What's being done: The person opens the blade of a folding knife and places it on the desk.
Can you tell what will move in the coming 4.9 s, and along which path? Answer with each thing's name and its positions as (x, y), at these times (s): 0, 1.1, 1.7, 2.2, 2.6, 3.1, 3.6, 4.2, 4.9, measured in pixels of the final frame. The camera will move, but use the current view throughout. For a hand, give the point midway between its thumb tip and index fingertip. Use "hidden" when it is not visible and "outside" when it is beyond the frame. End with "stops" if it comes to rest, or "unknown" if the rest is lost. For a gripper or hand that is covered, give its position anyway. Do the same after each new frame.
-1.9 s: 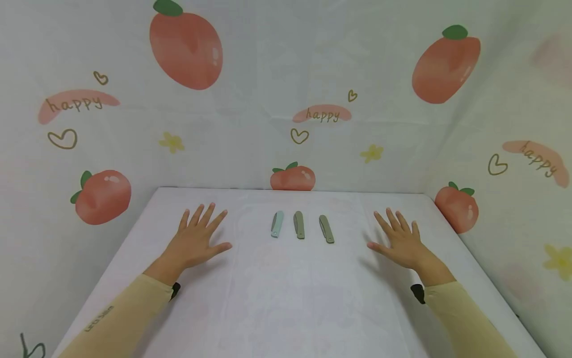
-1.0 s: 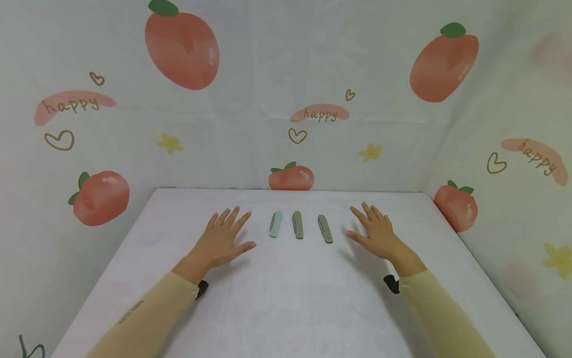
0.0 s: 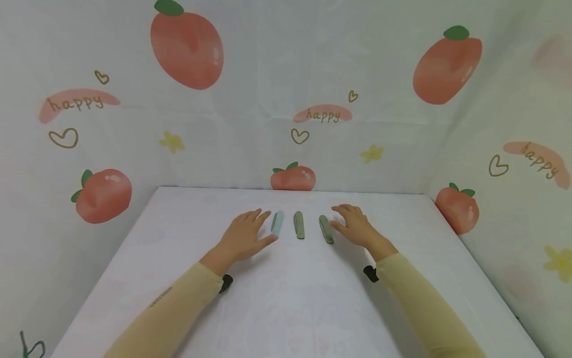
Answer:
olive green folding knife: (326, 229) (327, 230) (326, 234) (323, 231) (319, 230) (317, 228) (314, 238) stops
left hand: (270, 226) (288, 232) (301, 236) (309, 236) (314, 234) (314, 233) (311, 238) (309, 241) (304, 238)
right hand: (329, 216) (319, 220) (321, 225) (318, 219) (317, 218) (317, 216) (314, 221) (314, 225) (318, 227)

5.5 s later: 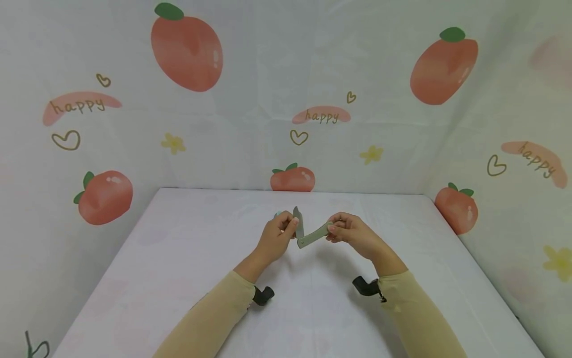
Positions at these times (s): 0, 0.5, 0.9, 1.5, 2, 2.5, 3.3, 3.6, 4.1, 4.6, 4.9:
olive green folding knife: (312, 237) (312, 234) (315, 241) (313, 246) (311, 236) (308, 224) (305, 215) (305, 216) (309, 221) (310, 230) (310, 235)
left hand: (294, 226) (291, 220) (293, 231) (292, 236) (289, 227) (285, 218) (280, 213) (280, 214) (284, 222) (285, 233) (285, 237)
right hand: (326, 229) (329, 228) (328, 229) (326, 234) (329, 227) (329, 218) (326, 214) (326, 214) (329, 219) (330, 228) (331, 234)

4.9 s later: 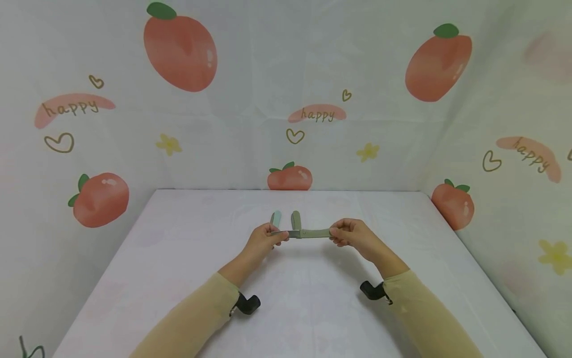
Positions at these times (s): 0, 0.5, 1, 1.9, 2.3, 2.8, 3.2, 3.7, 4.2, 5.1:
olive green folding knife: (307, 234) (311, 238) (318, 236) (337, 245) (341, 250) stops
left hand: (282, 236) (285, 240) (288, 235) (289, 221) (288, 220) (289, 221) (294, 223) (294, 226) (295, 232) (300, 232)
right hand: (328, 233) (331, 238) (339, 236) (358, 246) (361, 250) (366, 253) (369, 249) (364, 242) (351, 235) (322, 220)

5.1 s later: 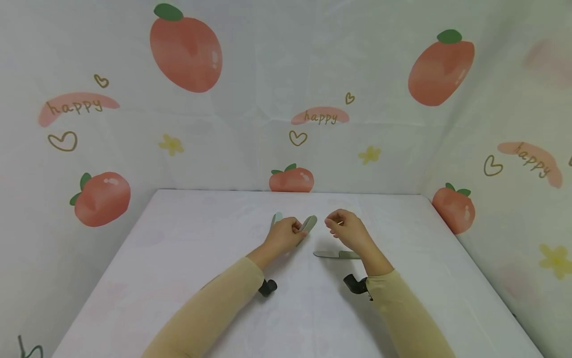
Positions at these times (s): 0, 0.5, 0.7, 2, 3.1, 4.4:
olive green folding knife: (306, 229) (307, 230) (308, 231) (309, 246) stops
left hand: (302, 234) (304, 235) (305, 236) (303, 246) (301, 241) (287, 227)
right hand: (324, 222) (317, 221) (314, 221) (309, 232) (312, 228) (319, 226)

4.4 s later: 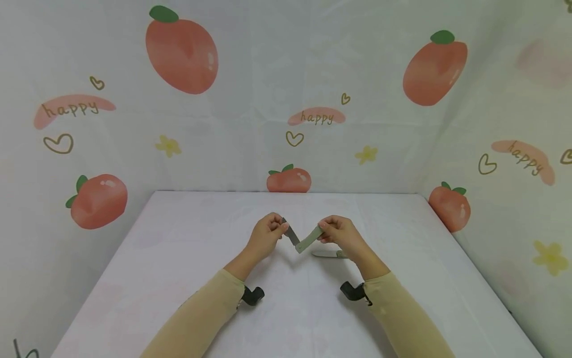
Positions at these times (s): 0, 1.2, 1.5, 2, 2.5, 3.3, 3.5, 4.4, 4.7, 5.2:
olive green folding knife: (307, 242) (307, 246) (306, 250) (305, 241) (302, 224) (302, 226) (301, 230) (302, 239) (302, 240) (304, 235)
left hand: (284, 227) (281, 237) (280, 243) (278, 236) (275, 226) (275, 228) (274, 232) (274, 242) (274, 241) (276, 236)
right hand: (317, 226) (320, 235) (319, 239) (319, 230) (322, 220) (322, 222) (321, 227) (322, 240) (322, 242) (324, 237)

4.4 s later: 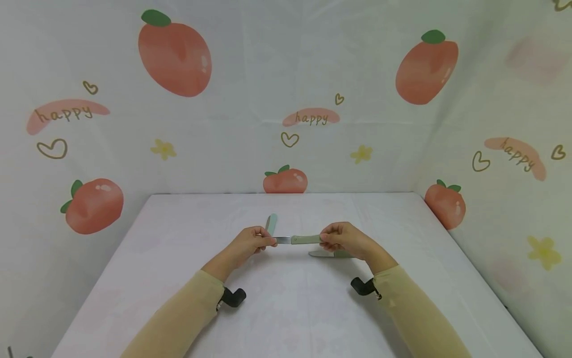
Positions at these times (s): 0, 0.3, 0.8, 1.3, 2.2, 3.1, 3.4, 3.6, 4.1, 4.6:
left hand: (270, 242) (271, 242) (273, 237) (266, 230) (264, 225) (262, 231) (259, 234) (258, 236) (257, 238) (268, 233)
right hand: (318, 240) (319, 242) (321, 237) (323, 238) (325, 241) (327, 242) (328, 238) (327, 237) (318, 233) (305, 232)

